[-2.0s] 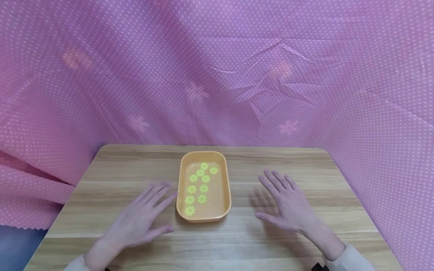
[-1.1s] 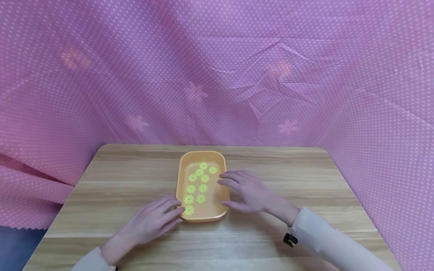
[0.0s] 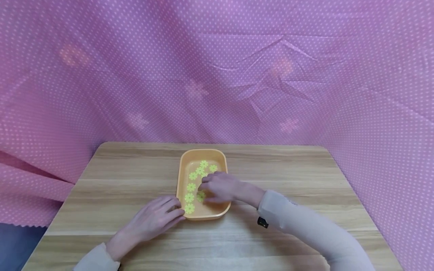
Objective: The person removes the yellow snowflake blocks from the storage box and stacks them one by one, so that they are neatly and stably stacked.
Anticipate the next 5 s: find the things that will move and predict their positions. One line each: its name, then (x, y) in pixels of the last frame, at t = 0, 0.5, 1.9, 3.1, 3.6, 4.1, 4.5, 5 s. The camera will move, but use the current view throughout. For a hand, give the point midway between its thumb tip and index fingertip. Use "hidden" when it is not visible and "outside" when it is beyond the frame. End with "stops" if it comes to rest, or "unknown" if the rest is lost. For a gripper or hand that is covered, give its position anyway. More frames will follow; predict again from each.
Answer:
yellow snowflake block: (201, 196) (201, 197) (198, 198) (205, 182) (214, 176) (224, 172) (237, 167) (249, 169)
right hand: (198, 196) (198, 199) (195, 194) (205, 179) (214, 174) (224, 170) (237, 166) (249, 167)

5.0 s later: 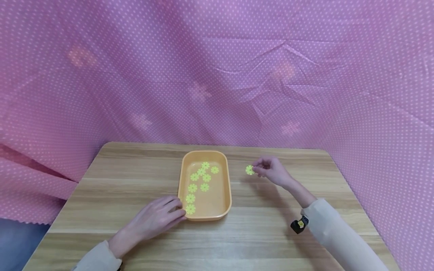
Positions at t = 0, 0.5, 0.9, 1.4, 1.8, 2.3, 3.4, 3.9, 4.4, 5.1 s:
yellow snowflake block: (250, 170) (252, 177) (252, 180) stops
right hand: (250, 169) (253, 175) (252, 178) (252, 178) (252, 179) (252, 179) (241, 171) (226, 171) (206, 183) (194, 194)

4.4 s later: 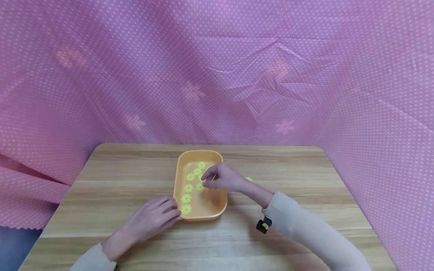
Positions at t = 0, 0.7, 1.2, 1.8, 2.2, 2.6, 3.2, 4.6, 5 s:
yellow snowflake block: (186, 209) (186, 209) (186, 209) (186, 209) (185, 209) (185, 209) (186, 207) (195, 198) (202, 192)
right hand: (201, 183) (190, 194) (188, 203) (186, 207) (185, 208) (184, 209) (185, 206) (194, 195) (201, 188)

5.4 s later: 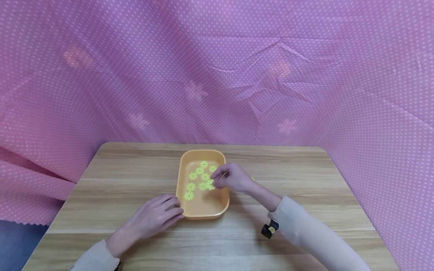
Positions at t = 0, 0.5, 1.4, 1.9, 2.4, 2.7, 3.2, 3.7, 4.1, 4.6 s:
yellow snowflake block: (210, 185) (220, 180) (242, 175) (249, 177) stops
right hand: (210, 182) (220, 178) (242, 174) (249, 175) stops

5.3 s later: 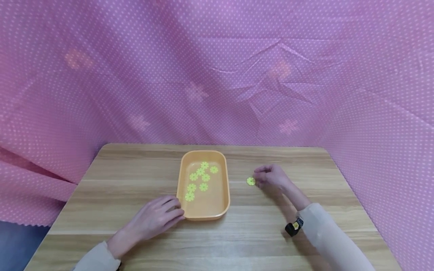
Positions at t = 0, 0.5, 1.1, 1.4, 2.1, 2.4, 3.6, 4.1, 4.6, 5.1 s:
right hand: (252, 174) (248, 170) (230, 171) (221, 171) (203, 171) (199, 173) (198, 185) (198, 190) stops

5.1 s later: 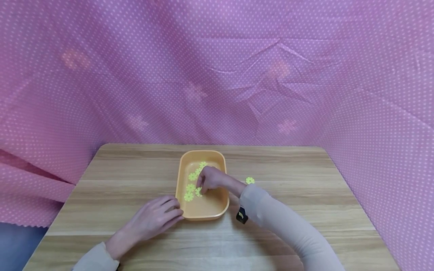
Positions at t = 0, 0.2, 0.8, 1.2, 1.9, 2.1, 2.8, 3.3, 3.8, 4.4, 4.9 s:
yellow snowflake block: (199, 192) (199, 193) (196, 191) (196, 190) (201, 187) (203, 186) (217, 178) (229, 175) (241, 173) (250, 175) (251, 177)
right hand: (197, 191) (197, 190) (195, 188) (196, 186) (201, 184) (203, 183) (218, 175) (230, 172) (241, 172) (250, 174) (252, 175)

